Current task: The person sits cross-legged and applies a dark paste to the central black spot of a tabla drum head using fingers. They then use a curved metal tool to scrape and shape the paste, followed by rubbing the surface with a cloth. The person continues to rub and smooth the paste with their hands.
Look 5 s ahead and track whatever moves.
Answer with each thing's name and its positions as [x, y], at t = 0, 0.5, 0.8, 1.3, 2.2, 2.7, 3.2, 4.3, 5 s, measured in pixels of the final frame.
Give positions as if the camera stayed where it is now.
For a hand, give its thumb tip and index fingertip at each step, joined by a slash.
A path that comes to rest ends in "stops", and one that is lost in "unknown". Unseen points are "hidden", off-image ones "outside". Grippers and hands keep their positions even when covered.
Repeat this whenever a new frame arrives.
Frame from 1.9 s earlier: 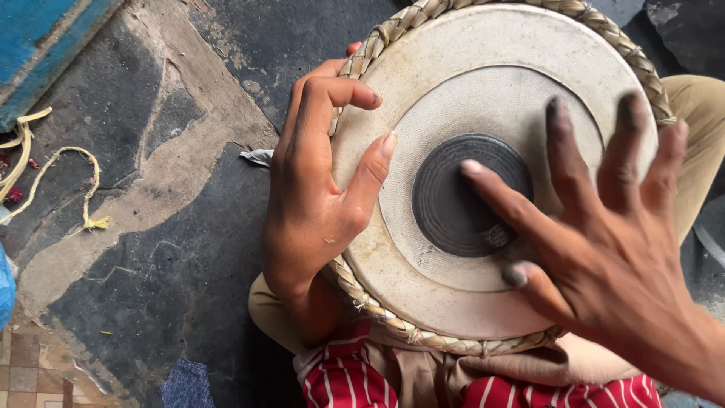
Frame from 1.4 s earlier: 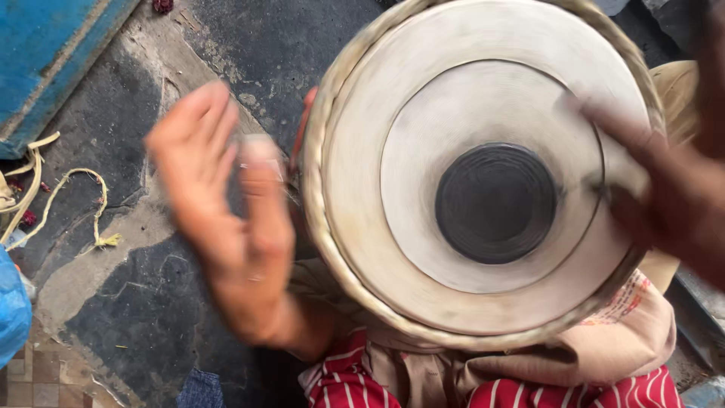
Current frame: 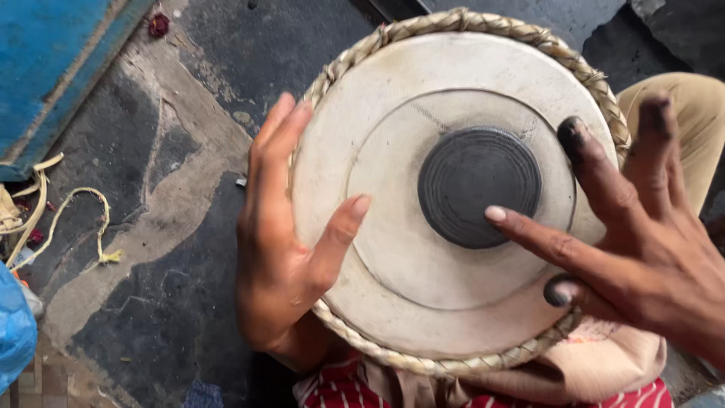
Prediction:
tabla drum: [455, 193] [448, 193] [455, 197] [447, 197] [459, 189] [462, 186] [466, 180] [484, 147] [478, 157]
left hand: [356, 191]/[297, 110] [371, 199]/[314, 129] [366, 192]/[314, 129] [330, 187]/[290, 157] [364, 190]/[315, 123] [364, 186]/[318, 126] [346, 209]/[290, 166] [374, 187]/[340, 135] [370, 189]/[341, 140]
right hand: [537, 292]/[496, 221] [522, 304]/[472, 199] [519, 335]/[480, 200] [521, 230]/[569, 132] [478, 267]/[455, 178] [467, 271]/[442, 184] [552, 186]/[585, 92] [506, 277]/[479, 177] [474, 273]/[454, 190]

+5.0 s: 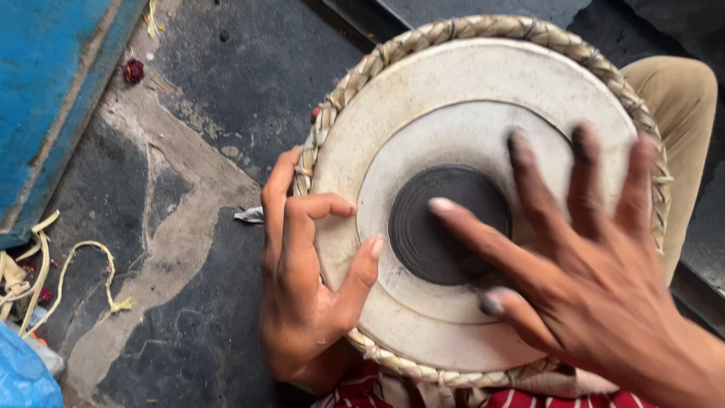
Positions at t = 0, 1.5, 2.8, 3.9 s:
tabla drum: [478, 202] [482, 214] [491, 219] [489, 220]
right hand: [488, 312]/[458, 229] [480, 315]/[458, 230] [493, 298]/[474, 224] [467, 305]/[450, 210]

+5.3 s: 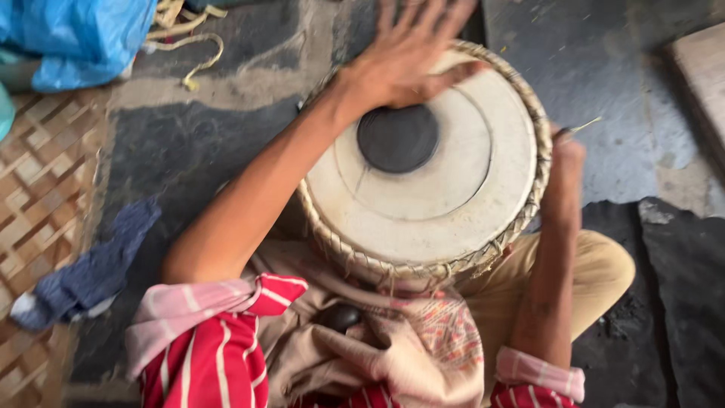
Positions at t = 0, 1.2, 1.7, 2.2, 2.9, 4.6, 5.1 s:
tabla drum: [424, 161] [431, 161] [426, 156] [403, 164] [415, 170] [402, 167] [408, 170]
left hand: [507, 87]/[509, 11] [538, 215]/[563, 125] [567, 135]/[588, 35] [519, 115]/[507, 27] [471, 95]/[456, 39] unknown
right hand: [571, 87]/[517, 87] [565, 72]/[560, 122] [547, 80]/[546, 132] [586, 112]/[546, 132] [531, 104]/[496, 86] [511, 78]/[513, 108] [537, 67]/[525, 98]

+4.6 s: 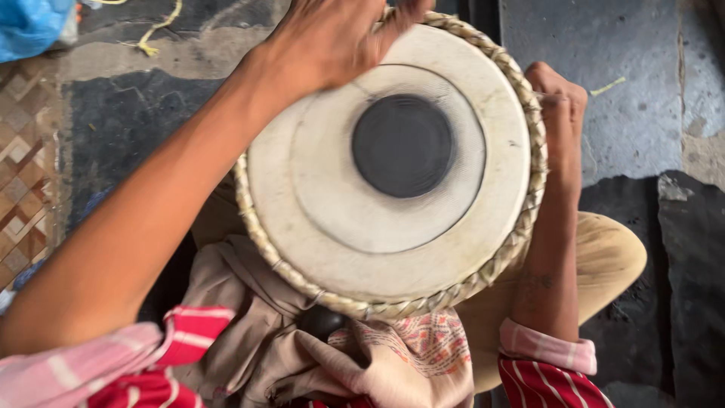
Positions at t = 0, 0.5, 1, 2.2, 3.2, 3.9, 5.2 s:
tabla drum: [391, 161] [399, 162] [401, 158] [395, 165] [374, 167] [379, 158] [387, 147]
right hand: [523, 54]/[524, 87] [557, 37]/[539, 73] [557, 59]/[531, 77] [466, 86]/[479, 56] [366, 52]/outside [382, 28]/outside [327, 97]/outside

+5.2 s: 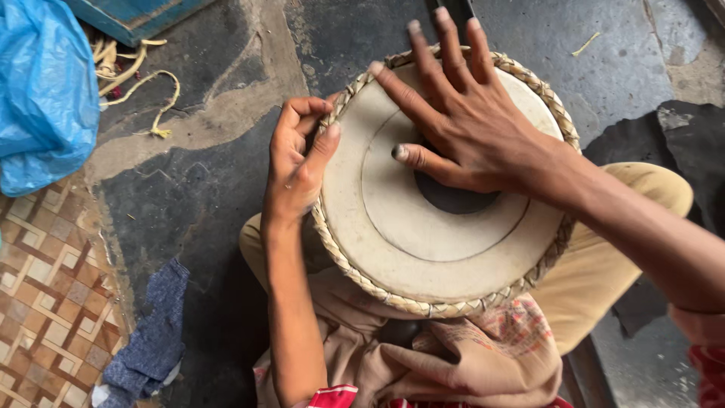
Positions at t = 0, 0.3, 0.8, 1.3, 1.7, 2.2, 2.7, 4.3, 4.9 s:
tabla drum: [442, 184] [445, 180] [434, 178] [430, 188] [430, 196] [423, 194] [426, 185] hidden [451, 155]
left hand: [337, 127]/[328, 109] [332, 123]/[325, 107] [327, 124]/[316, 107] [322, 125]/[310, 111] [323, 129]/[312, 117] [321, 129]/[312, 116] [326, 122]/[319, 102] [374, 112]/[334, 70] [638, 289]/[632, 194]
right hand: [392, 164]/[369, 84] [381, 242]/[333, 157] [393, 176]/[357, 109] [398, 186]/[352, 136] [403, 262]/[335, 221] [400, 251]/[339, 194] [392, 230]/[336, 171] unknown

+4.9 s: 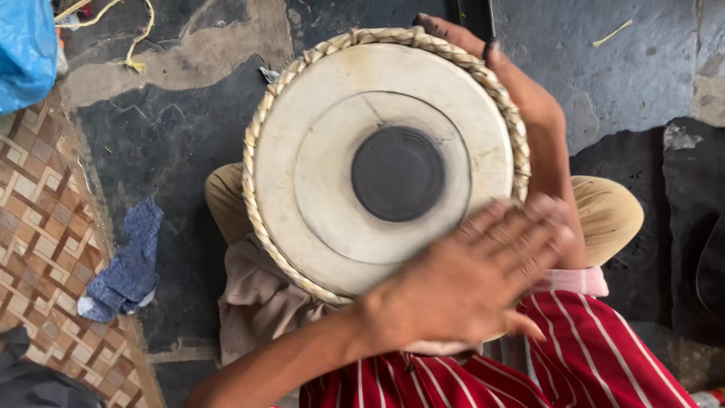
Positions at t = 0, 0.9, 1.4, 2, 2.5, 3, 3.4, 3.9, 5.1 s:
smooth black stone: hidden hidden hidden hidden hidden hidden hidden [330, 319] [571, 311]
beige patterned cloth: [272, 306] [272, 306] [272, 306] [272, 306] [295, 325] [294, 315] [291, 313] [299, 307] [299, 307]
left hand: [529, 332]/[556, 242] [442, 269]/[389, 191] [427, 250]/[374, 191] [389, 311]/[372, 262] [381, 376]/[389, 317] [347, 325]/[347, 311] [351, 326]/[345, 286] [343, 325]/[341, 310] [439, 250]/[417, 151]
right hand: [502, 49]/[433, 37] [494, 58]/[427, 30] [500, 58]/[435, 27] [506, 206]/[517, 173] [409, 355]/[405, 342] [421, 348]/[429, 326] [431, 330]/[426, 308] [469, 317]/[463, 302] [646, 353]/[568, 302]

